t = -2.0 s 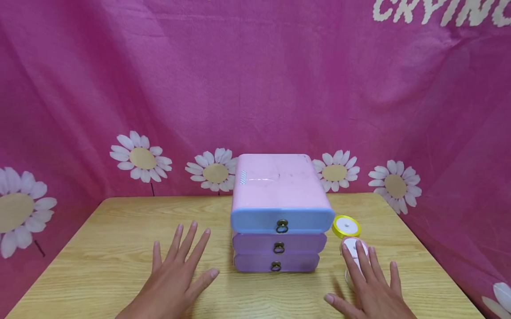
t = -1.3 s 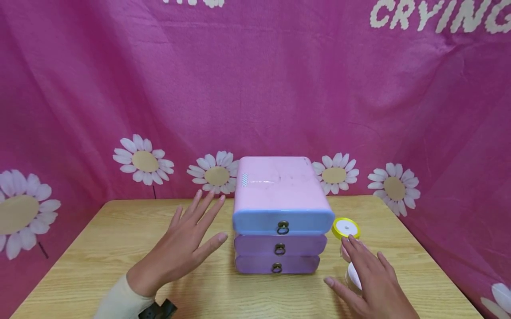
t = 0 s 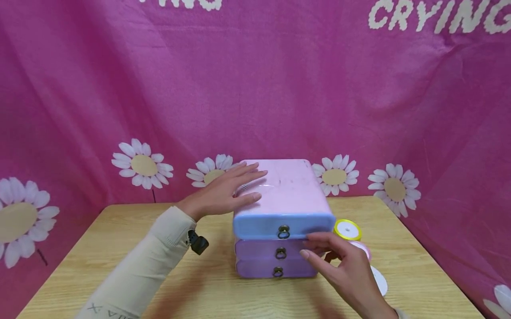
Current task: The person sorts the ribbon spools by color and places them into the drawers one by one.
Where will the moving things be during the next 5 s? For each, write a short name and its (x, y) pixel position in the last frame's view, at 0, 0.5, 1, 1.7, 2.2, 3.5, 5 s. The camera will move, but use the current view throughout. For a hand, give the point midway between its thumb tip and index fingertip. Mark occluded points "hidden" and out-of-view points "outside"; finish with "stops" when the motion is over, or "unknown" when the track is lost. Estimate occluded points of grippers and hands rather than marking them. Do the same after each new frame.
blue drawer with ring pull: (284, 227) (284, 227) (284, 227) (284, 227) (290, 223) (287, 223) (295, 236)
left hand: (265, 184) (275, 176) (276, 177) unknown
right hand: (306, 242) (298, 238) (296, 235) (296, 232) (295, 233) (290, 231) (306, 247)

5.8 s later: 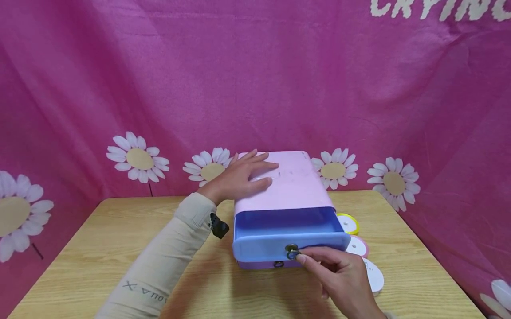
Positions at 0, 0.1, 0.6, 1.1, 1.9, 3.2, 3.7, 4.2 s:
blue drawer with ring pull: (291, 237) (291, 238) (291, 242) (293, 246) (293, 250) stops
right hand: (302, 253) (303, 254) (303, 259) (304, 266) (304, 272) (308, 277) (320, 275) (360, 275)

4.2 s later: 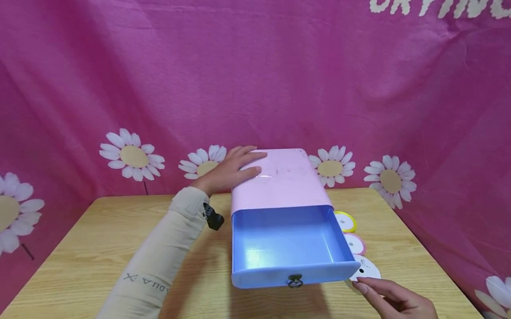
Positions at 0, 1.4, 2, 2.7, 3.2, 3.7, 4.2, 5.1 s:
white ribbon spool: (364, 272) (364, 273) (364, 273) (367, 265) (369, 246) (369, 225) (344, 221) (305, 235)
right hand: (358, 273) (354, 265) (354, 267) (359, 258) (362, 241) (365, 223) (345, 221) (308, 232)

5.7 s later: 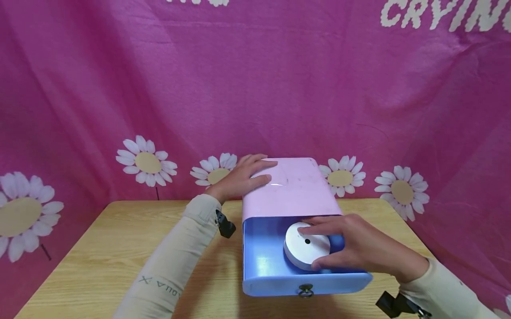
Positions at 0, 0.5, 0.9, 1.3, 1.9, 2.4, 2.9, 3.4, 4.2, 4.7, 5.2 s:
right hand: (306, 244) (300, 246) (299, 246) (302, 244) (321, 239) (342, 265) (338, 293) (324, 298) (313, 291) (311, 289) (312, 286)

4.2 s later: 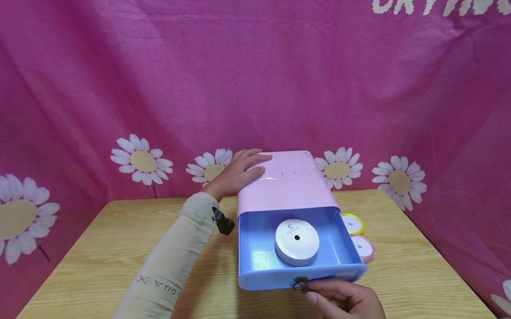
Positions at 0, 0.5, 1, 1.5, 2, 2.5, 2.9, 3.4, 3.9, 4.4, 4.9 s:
blue drawer with ring pull: (298, 253) (298, 253) (299, 252) (298, 248) (296, 242) (294, 237) (294, 233) (293, 229) (292, 224) (290, 222) (289, 220)
right hand: (308, 283) (306, 282) (307, 279) (305, 269) (302, 260) (300, 251) (300, 244) (298, 238) (295, 231) (294, 227) (293, 224)

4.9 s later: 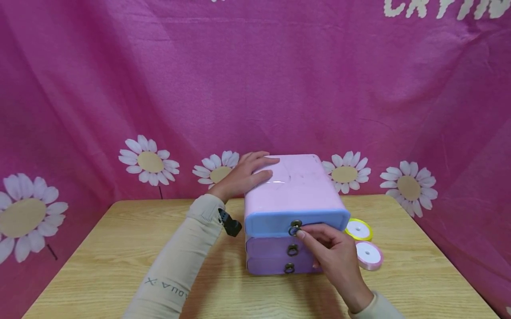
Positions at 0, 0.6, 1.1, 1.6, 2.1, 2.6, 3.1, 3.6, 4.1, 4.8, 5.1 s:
right hand: (301, 229) (302, 228) (302, 232) (305, 243) (303, 250) (298, 251) (297, 251) (297, 252) (299, 256) (301, 262) (302, 266)

